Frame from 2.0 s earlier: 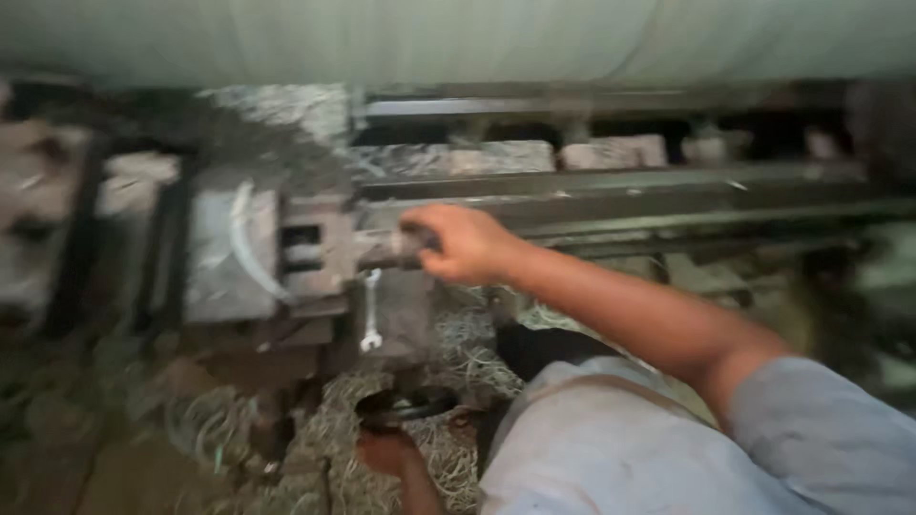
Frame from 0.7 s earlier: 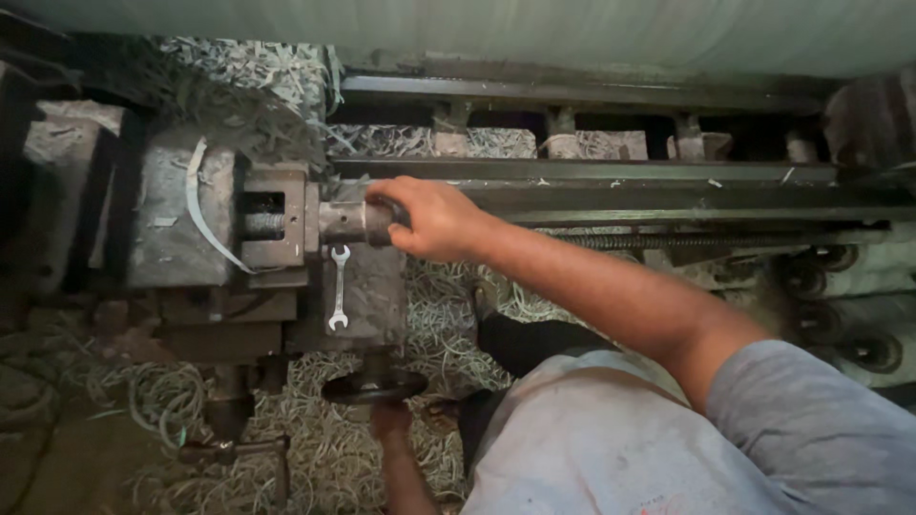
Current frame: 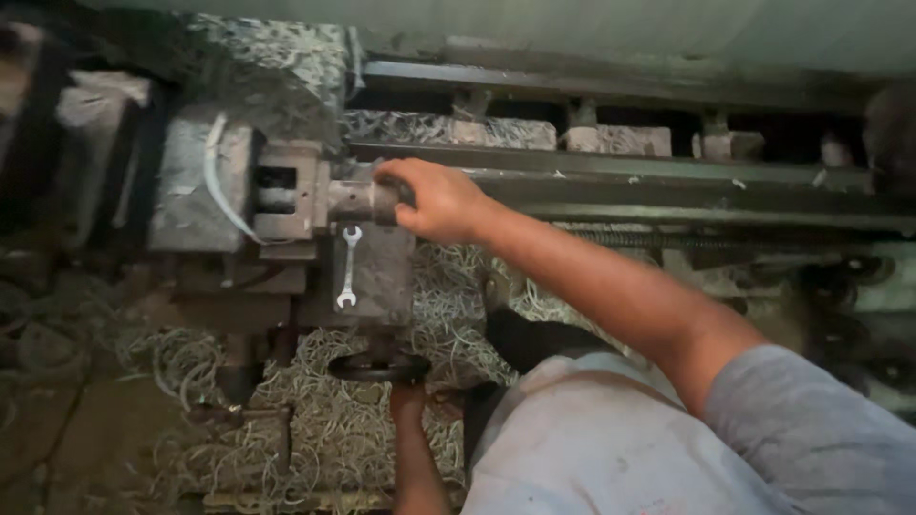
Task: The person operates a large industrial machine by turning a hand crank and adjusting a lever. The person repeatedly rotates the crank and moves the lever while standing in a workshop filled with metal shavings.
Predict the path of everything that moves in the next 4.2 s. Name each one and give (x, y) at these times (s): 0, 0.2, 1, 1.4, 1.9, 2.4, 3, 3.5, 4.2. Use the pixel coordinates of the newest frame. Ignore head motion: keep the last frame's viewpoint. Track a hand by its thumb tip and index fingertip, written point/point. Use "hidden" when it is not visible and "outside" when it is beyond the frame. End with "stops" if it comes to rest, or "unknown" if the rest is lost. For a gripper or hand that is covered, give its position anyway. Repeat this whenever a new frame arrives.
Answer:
left hand: (430, 354)/(411, 343) (423, 363)/(399, 360) (421, 373)/(405, 374) (427, 370)/(410, 373) (446, 373)/(434, 379) (448, 377)/(445, 372) (441, 376)/(444, 376) (416, 374)/(420, 384) (395, 396)/(371, 393)
right hand: (400, 210)/(381, 170) (402, 203)/(384, 164) (378, 213)/(360, 175) (381, 211)/(366, 174) (436, 342)/(429, 327) (411, 348)/(418, 329) (396, 362)/(405, 342) (389, 373)/(391, 337) (371, 388)/(351, 359)

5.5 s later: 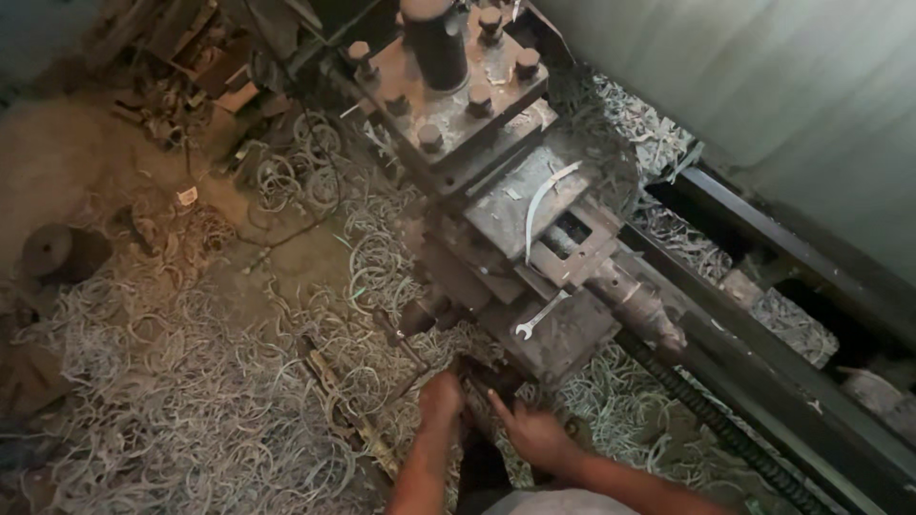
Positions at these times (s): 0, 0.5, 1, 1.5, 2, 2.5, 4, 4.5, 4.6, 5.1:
left hand: (454, 376)/(454, 382) (455, 390)/(448, 370) (463, 395)/(453, 373) (459, 374)/(462, 380) (470, 382)/(466, 376) (483, 385)/(477, 382) (511, 426)/(489, 393) (518, 434)/(505, 409) (519, 432)/(507, 409) (520, 439)/(513, 417)
right hand: (512, 428)/(492, 388) (509, 427)/(488, 386) (519, 438)/(498, 400) (523, 446)/(501, 407) (521, 442)/(502, 407) (516, 431)/(489, 393) (503, 417)/(479, 382) (493, 410)/(472, 369) (503, 416)/(480, 375) (503, 419)/(479, 376)

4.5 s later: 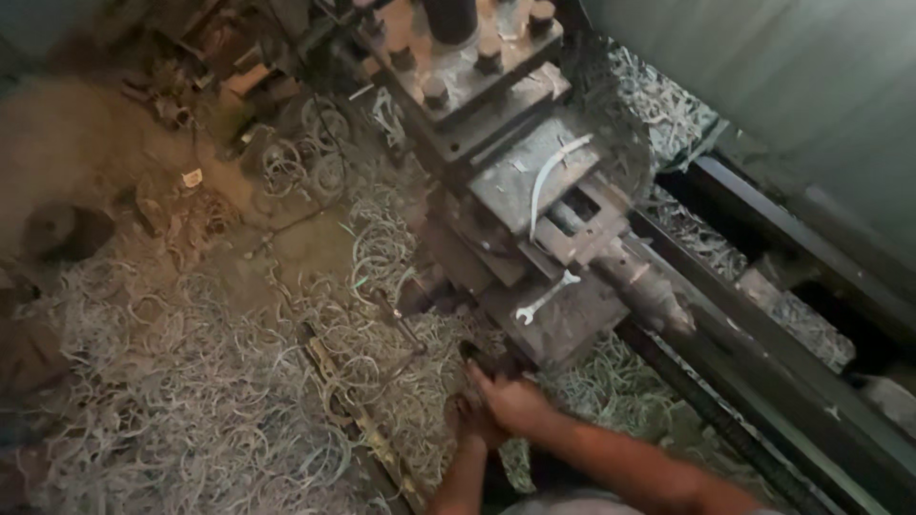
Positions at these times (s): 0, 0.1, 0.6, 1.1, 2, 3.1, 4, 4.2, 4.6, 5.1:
black handwheel: (484, 372) (484, 372) (482, 369) (483, 369) (503, 386) (518, 394) (528, 411) (521, 403) stops
metal cross-slide crank lever: (402, 323) (402, 323) (402, 323) (402, 323) (402, 323) (426, 344) (421, 340) (418, 340) (415, 334) (413, 334)
left hand: (517, 428)/(504, 402) (518, 426)/(507, 403) (519, 433)/(512, 411) (517, 431)/(508, 411) (511, 446)/(518, 423) (468, 351)/(470, 304) (473, 362)/(470, 326) (470, 358)/(467, 322) (467, 352)/(466, 311) (463, 351)/(465, 316)
right hand: (492, 401)/(472, 358) (502, 407)/(480, 364) (502, 411)/(479, 365) (492, 404)/(478, 360) (516, 410)/(533, 384) (519, 402)/(537, 402) (500, 397)/(517, 399) (500, 402)/(517, 397) (506, 400)/(530, 398) (508, 412)/(541, 418)

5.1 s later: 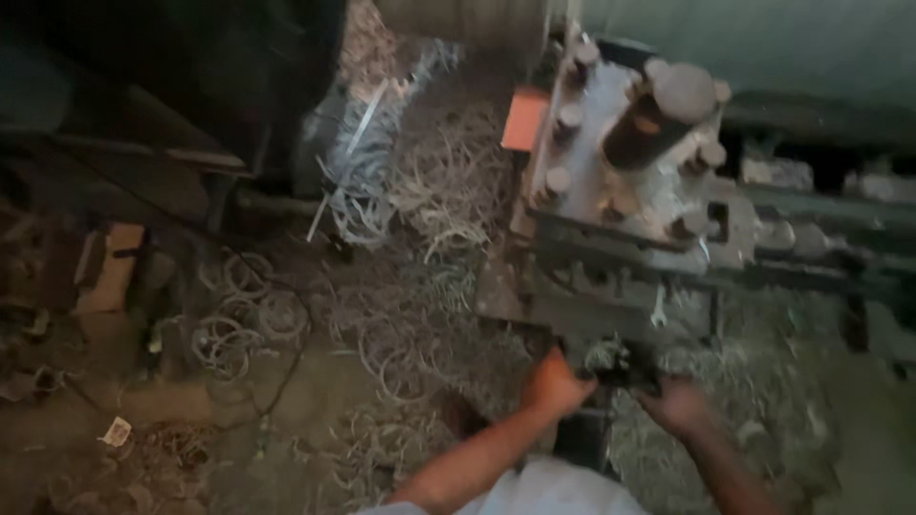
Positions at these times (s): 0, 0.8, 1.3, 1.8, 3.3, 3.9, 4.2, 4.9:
right hand: (635, 394)/(656, 377) (658, 396)/(658, 379) (645, 395)/(644, 378) (639, 391)/(641, 383) (638, 399)/(655, 385) (636, 396)/(643, 373) (623, 396)/(636, 380) (619, 395)/(627, 379)

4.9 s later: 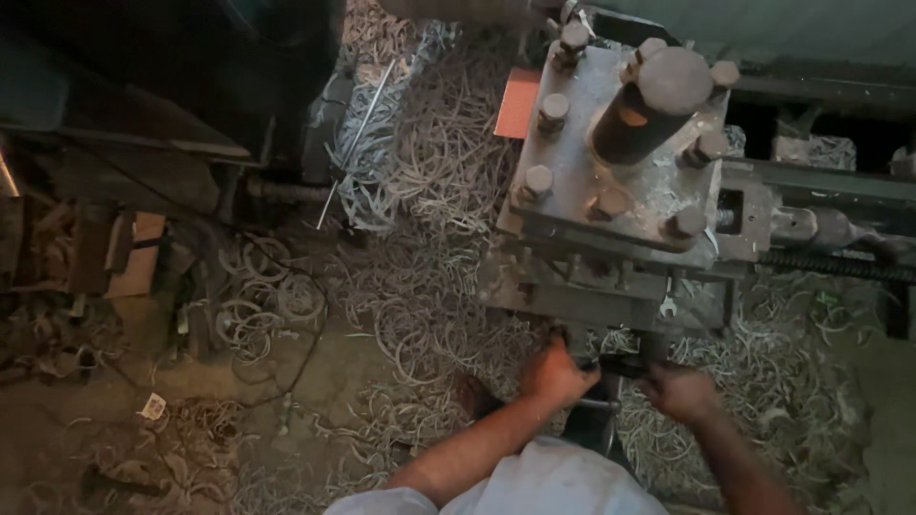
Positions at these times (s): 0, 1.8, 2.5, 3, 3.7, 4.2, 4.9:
black handwheel: (644, 369) (651, 368) (640, 367) (635, 370) (636, 370) (626, 376) (627, 376)
metal cross-slide crank lever: (584, 401) (594, 429) (566, 391) (552, 406) stops
left hand: (599, 372)/(556, 333) outside (583, 352)/(556, 339) (554, 349)/(533, 338) (551, 354)/(525, 346) stops
right hand: (631, 382)/(640, 366) (652, 378)/(667, 364) (633, 386)/(641, 367) (606, 387)/(602, 374) (609, 386)/(591, 367) (577, 385)/(581, 379) (642, 400)/(649, 368)

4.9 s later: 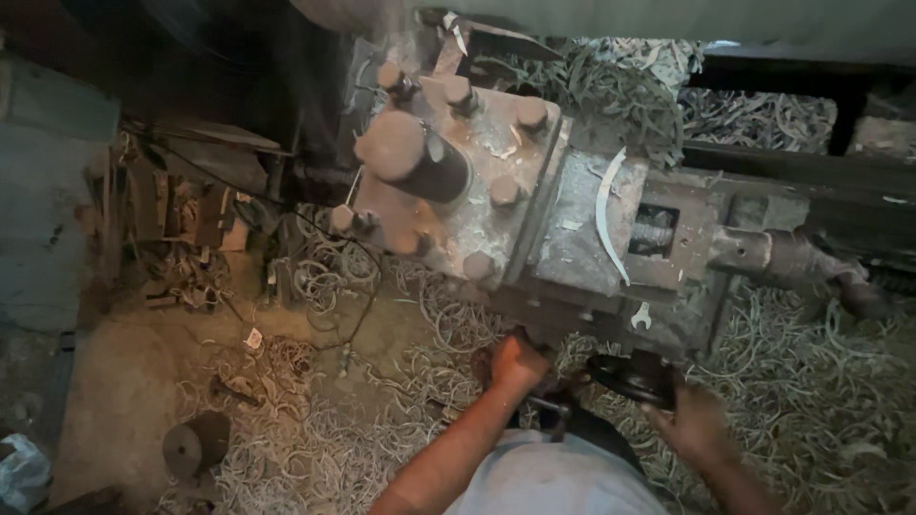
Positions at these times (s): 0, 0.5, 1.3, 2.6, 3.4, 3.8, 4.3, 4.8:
black handwheel: (638, 382) (637, 381) (641, 379) (654, 377) (655, 377) (645, 377) (658, 376) (657, 376)
metal cross-slide crank lever: (538, 402) (535, 402) (537, 402) (567, 396) stops
left hand: (552, 349)/(529, 336) (551, 352)/(528, 338) (551, 348)/(530, 333) (588, 376)/(564, 331) (595, 382)/(568, 357) (596, 379)/(570, 351) (585, 380)/(568, 349) (584, 381)/(562, 335)
right hand: (649, 410)/(666, 377) (641, 411)/(639, 384) (610, 385)/(609, 364) (660, 392)/(675, 364) (644, 391)/(670, 372) (624, 383)/(632, 367) (647, 397)/(695, 381) (643, 392)/(682, 382)

